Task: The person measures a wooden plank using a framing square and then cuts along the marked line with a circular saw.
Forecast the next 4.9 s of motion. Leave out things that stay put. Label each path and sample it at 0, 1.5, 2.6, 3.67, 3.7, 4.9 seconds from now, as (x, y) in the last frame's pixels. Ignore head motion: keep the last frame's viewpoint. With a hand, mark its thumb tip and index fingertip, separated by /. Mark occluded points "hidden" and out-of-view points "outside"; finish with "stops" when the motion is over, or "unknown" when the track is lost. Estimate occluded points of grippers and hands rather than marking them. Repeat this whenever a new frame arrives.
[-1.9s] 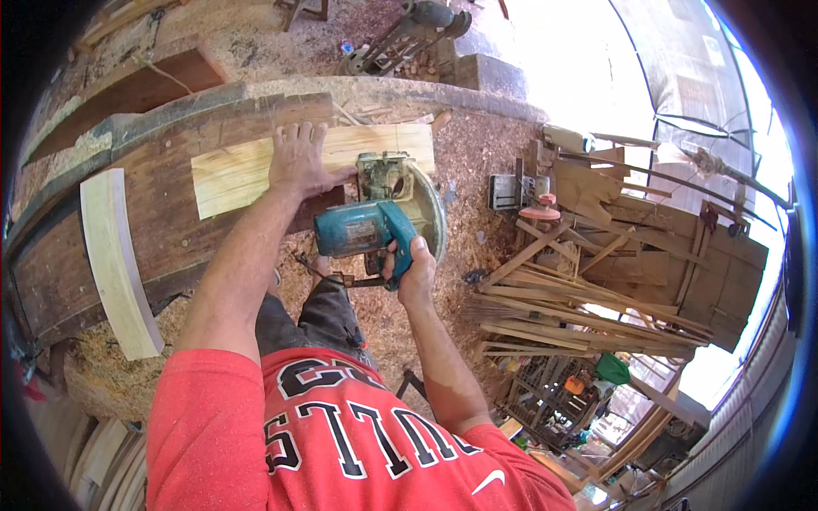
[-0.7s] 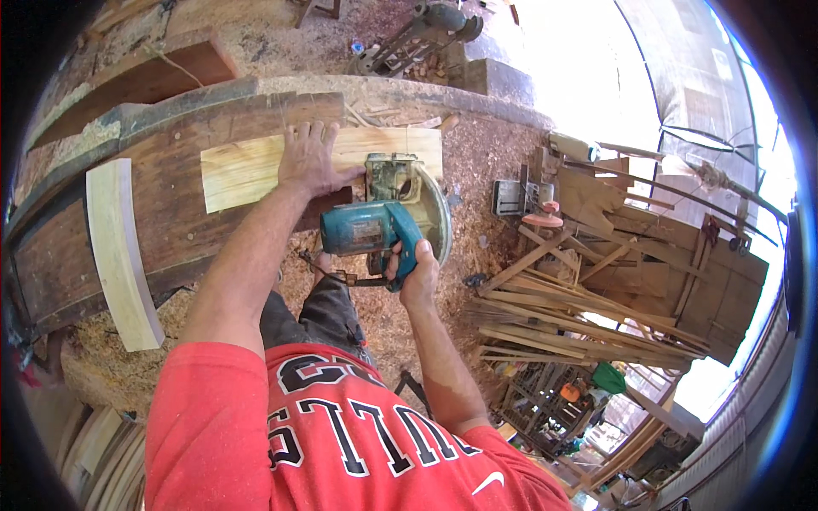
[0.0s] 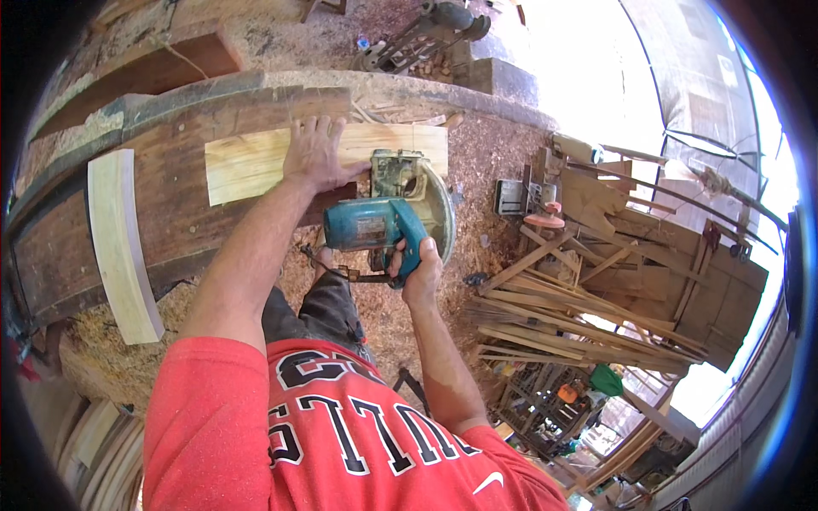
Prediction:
teal circular saw: (392, 220) (394, 215) (393, 209) stops
left hand: (366, 165)/(338, 118) (363, 160)/(340, 121) (356, 153)/(342, 122) stops
right hand: (432, 238)/(401, 245) (431, 232)/(402, 241) (430, 228)/(402, 236) (432, 226)/(403, 233) stops

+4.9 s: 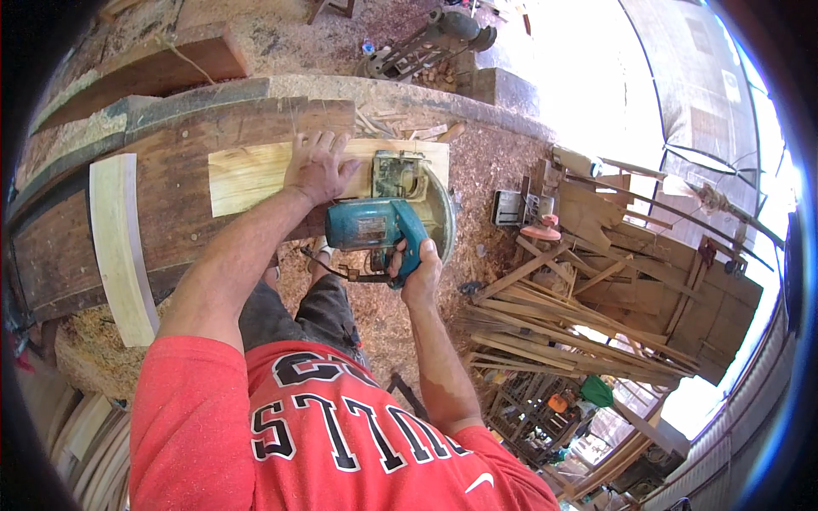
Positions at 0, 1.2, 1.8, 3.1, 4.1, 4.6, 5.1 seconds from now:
teal circular saw: (394, 220) (394, 220) (394, 217) (395, 210) (396, 207) (395, 202) (396, 199)
left hand: (354, 163)/(346, 135) (355, 161)/(338, 134) (355, 162)/(341, 138) (352, 160)/(341, 135) (341, 147)/(340, 141) stops
right hand: (431, 239)/(401, 245) (431, 240)/(403, 247) (432, 237)/(404, 243) (433, 231)/(404, 238) (431, 227)/(402, 236) (433, 224)/(405, 232) (436, 219)/(406, 227)

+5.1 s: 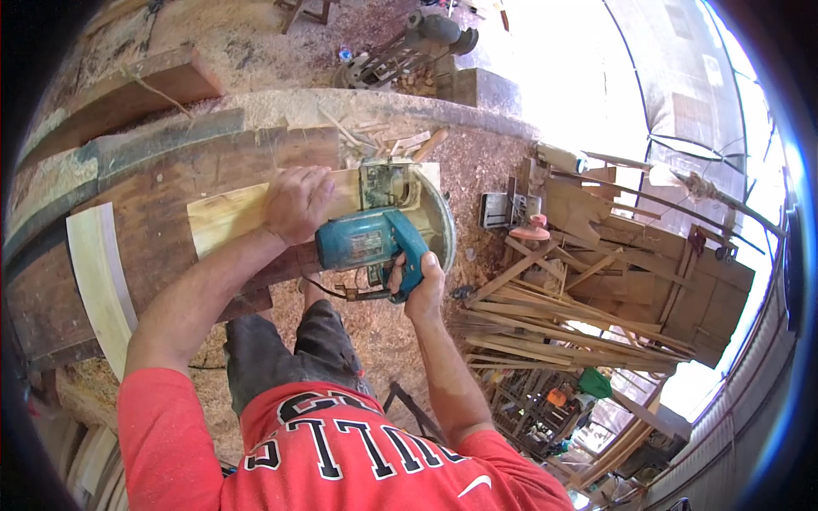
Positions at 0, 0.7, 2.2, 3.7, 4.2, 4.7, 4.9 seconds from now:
teal circular saw: (389, 233) (390, 226) (391, 211) (385, 181) stops
left hand: (329, 182)/(326, 170) (330, 183)/(326, 171) (337, 195)/(327, 171) (322, 174)/(306, 138) (277, 171)/(267, 159) (277, 170)/(266, 164) (275, 171)/(265, 165)
right hand: (431, 252)/(401, 260) (433, 245)/(401, 254) (434, 227)/(403, 238) (424, 186)/(401, 182) (397, 180)/(383, 165) stops

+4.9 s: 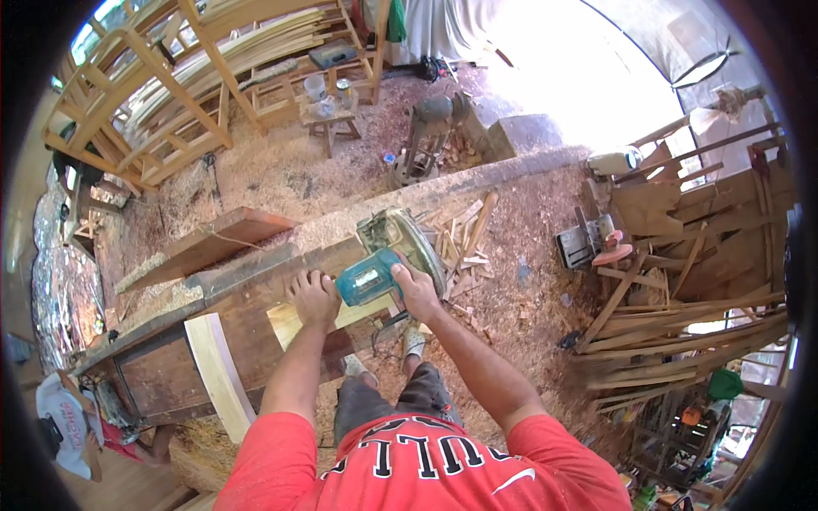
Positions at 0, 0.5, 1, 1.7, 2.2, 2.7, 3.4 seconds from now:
teal circular saw: (390, 267) (391, 268) (404, 269) (507, 362) (487, 371) (478, 356) (479, 323)
left hand: (326, 279)/(319, 276) (325, 279)/(319, 276) (321, 277)/(315, 275) (309, 277)/(304, 275) (302, 279)/(297, 276) (292, 281)/(286, 279) (282, 284)/(281, 283)
right hand: (394, 265)/(392, 251) (395, 265)/(391, 253) (407, 267)/(406, 252) (516, 347)/(511, 349) (494, 358)/(490, 366) (479, 344)/(472, 353) (473, 314)/(473, 323)

